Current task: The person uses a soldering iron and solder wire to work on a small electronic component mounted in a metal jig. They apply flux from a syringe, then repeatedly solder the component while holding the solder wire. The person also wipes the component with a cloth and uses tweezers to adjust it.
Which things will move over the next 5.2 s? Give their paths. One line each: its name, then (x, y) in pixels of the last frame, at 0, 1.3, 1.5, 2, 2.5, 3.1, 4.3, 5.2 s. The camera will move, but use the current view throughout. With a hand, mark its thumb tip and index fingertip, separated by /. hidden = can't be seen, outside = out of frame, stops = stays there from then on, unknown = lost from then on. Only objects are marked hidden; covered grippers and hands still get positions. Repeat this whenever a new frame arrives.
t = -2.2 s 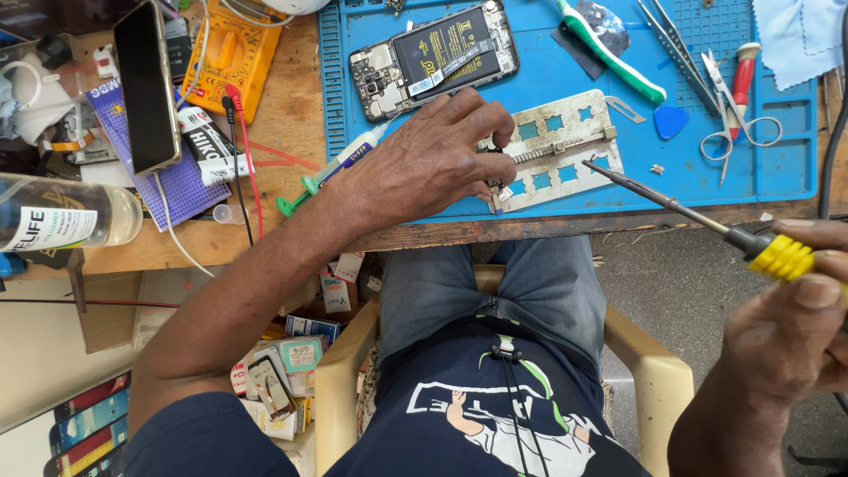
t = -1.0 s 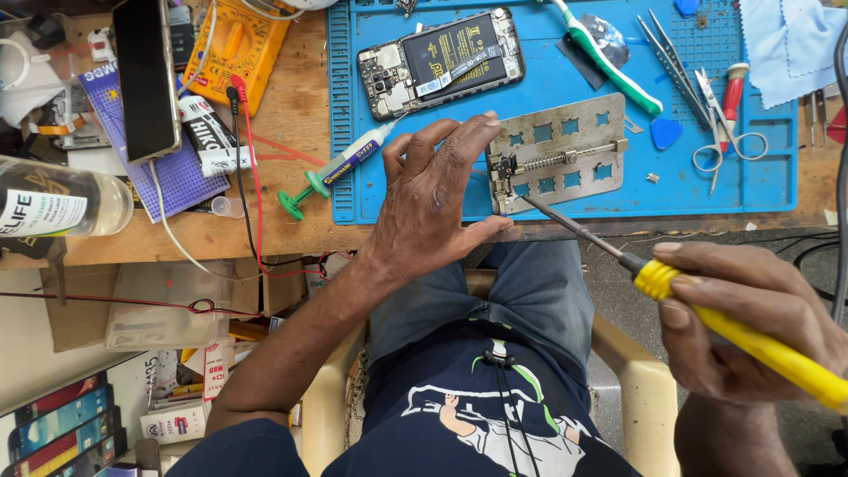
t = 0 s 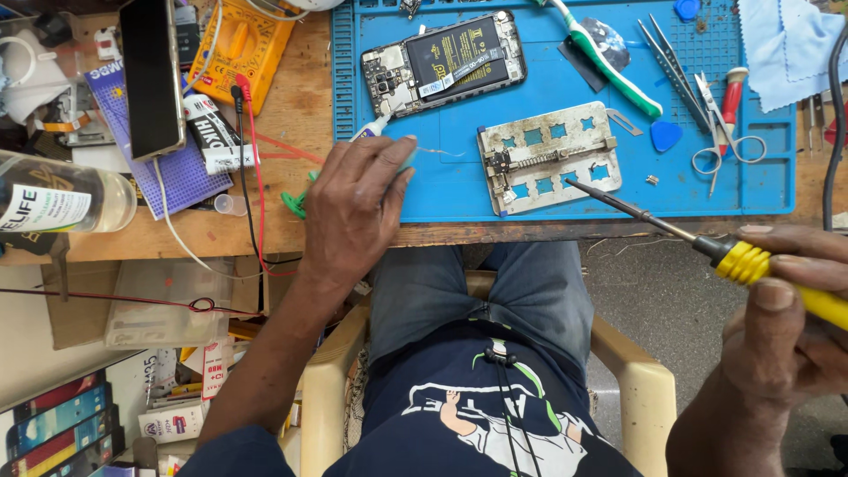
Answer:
yellow-handled soldering iron: (739, 261) (808, 245) hidden hidden hidden hidden hidden hidden
small blue spool of solder wick: (401, 159) (403, 141) stops
left hand: (408, 175)/(411, 140) (451, 191)/(446, 141) (463, 204)/(451, 139) (469, 199)/(449, 128) (506, 216)/(480, 111) stops
right hand: (759, 281)/(771, 265) (817, 272)/(817, 254) outside unknown

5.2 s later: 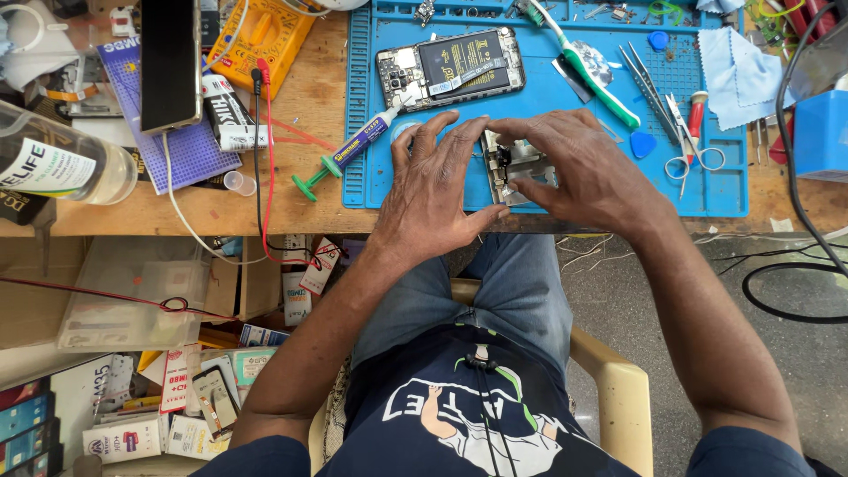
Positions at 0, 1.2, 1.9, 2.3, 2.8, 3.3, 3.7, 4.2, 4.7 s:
small dark circuit board: (502, 167) (476, 173) (482, 170) (496, 153) (500, 160) (491, 156) (497, 161) (499, 164) (489, 159)
small crumpled light blue cloth: (721, 5) hidden (500, 169) (507, 170) (534, 148) (577, 132) (512, 172) (536, 139) (681, 25)
left hand: (503, 215)/(481, 119) (379, 134)/(466, 88) (374, 127)/(456, 75) (449, 146)/(479, 87) (488, 172)/(489, 142) (483, 169)/(480, 140) (487, 175)/(489, 148) (489, 179)/(486, 150) (484, 173)/(477, 141)

